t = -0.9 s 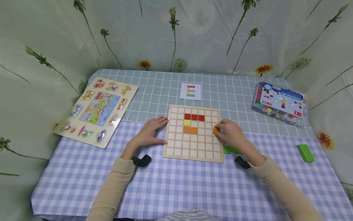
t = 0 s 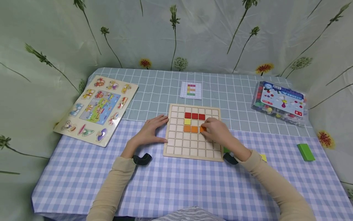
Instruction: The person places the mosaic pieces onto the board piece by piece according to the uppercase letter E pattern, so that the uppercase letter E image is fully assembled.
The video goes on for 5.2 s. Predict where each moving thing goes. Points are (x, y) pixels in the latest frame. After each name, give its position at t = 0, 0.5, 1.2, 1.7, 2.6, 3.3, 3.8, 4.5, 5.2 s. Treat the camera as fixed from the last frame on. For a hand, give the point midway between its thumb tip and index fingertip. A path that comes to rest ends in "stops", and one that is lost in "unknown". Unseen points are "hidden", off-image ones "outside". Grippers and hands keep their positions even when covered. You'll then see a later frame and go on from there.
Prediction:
yellow square tile: (264, 158) (264, 158) hidden hidden (262, 158) (260, 156) (242, 145) (212, 137) (190, 136)
right hand: (200, 130) (199, 131) (219, 134) (244, 142) (261, 157) (259, 159) (241, 147) (211, 139) (189, 137)

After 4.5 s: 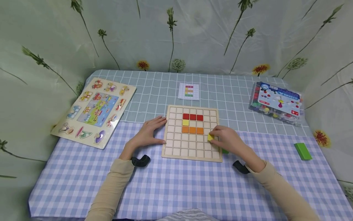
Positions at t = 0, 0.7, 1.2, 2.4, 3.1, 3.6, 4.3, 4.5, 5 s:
yellow square tile: (211, 138) (189, 137) (186, 136) stops
green square tile: (225, 151) (225, 151) (225, 151) (225, 151) (225, 151) (225, 151) (226, 144) (221, 141) (203, 140)
right hand: (209, 139) (187, 138) (185, 138) (200, 136) (221, 142) (223, 148) (224, 145) (219, 143) (201, 142)

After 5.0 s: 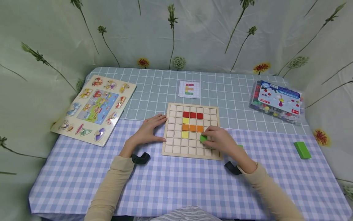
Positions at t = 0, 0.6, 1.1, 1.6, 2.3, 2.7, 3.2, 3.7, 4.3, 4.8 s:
green square tile: (204, 139) (188, 143) (186, 142) stops
green square tile: (232, 146) (232, 146) (232, 146) (232, 146) (232, 146) (232, 146) (233, 146) (233, 146) (216, 141) (198, 141)
right hand: (201, 140) (186, 145) (183, 144) (181, 143) (212, 139) (230, 143) (233, 146) (233, 147) (215, 143) (197, 143)

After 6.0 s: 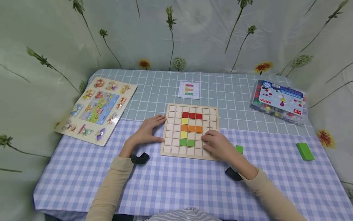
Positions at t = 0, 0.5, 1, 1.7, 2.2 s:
green square tile: (239, 149) (239, 149) (238, 149) (235, 147) (213, 143)
right hand: (201, 143) (229, 142) (236, 145) (232, 149) (209, 145)

